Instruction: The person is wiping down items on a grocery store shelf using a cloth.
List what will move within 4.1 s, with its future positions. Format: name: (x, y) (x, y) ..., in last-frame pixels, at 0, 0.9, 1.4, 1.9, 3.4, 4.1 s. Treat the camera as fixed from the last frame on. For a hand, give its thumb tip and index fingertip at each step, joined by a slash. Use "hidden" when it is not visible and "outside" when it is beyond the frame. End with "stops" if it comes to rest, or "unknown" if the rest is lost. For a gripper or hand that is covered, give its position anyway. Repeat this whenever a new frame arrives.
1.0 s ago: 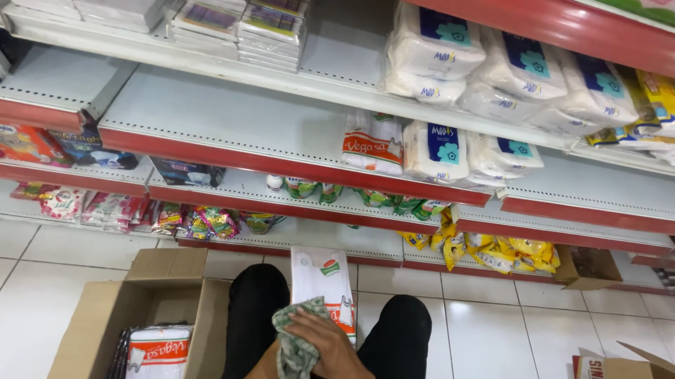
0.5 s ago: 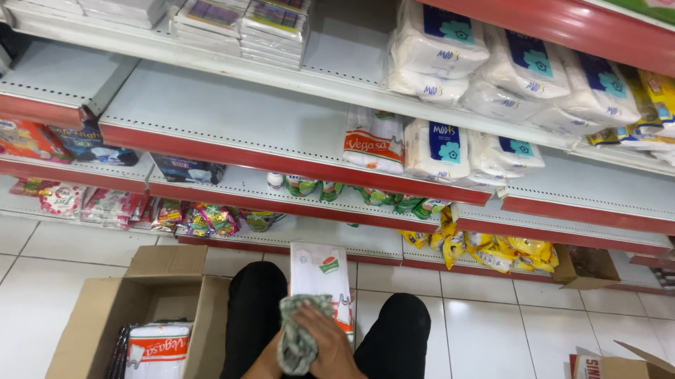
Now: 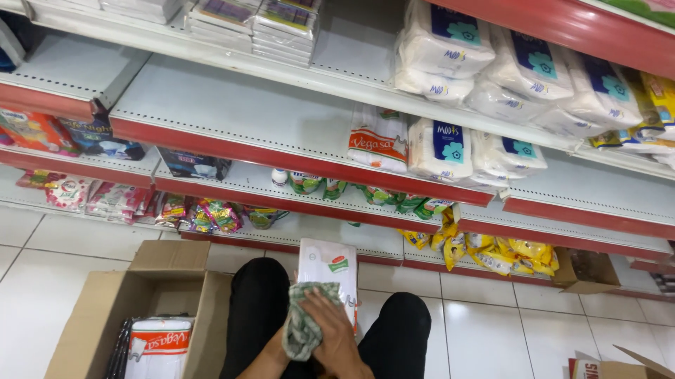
white Vegasa pack with orange band: (327, 290) (346, 279) (349, 298) (351, 313) (308, 281) (349, 314)
green patterned cloth: (307, 318) (306, 306) (329, 286) (337, 296) (351, 338) (380, 278)
left hand: (303, 297)/(329, 294) (334, 311)/(334, 286) (316, 325)/(348, 336) (310, 358)/(334, 356) (270, 282)/(307, 271) (301, 311)/(351, 318)
right hand: (310, 335)/(302, 301) (303, 319)/(296, 290) (322, 301)/(327, 265) (321, 303)/(328, 273) (360, 340)/(351, 311) (359, 289)/(381, 257)

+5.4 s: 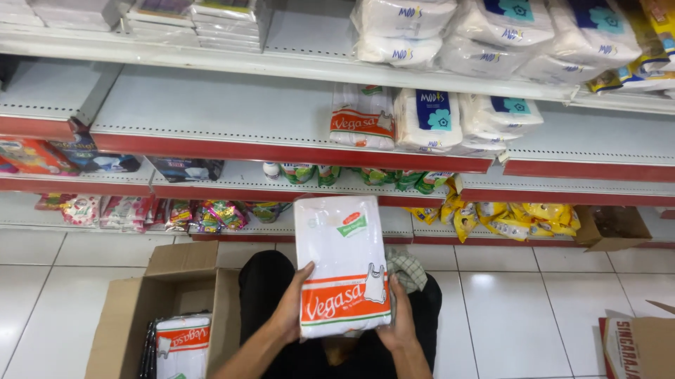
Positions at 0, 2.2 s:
green patterned cloth: (407, 271) (339, 330)
right hand: (397, 279)/(380, 270) (337, 361)/(321, 327)

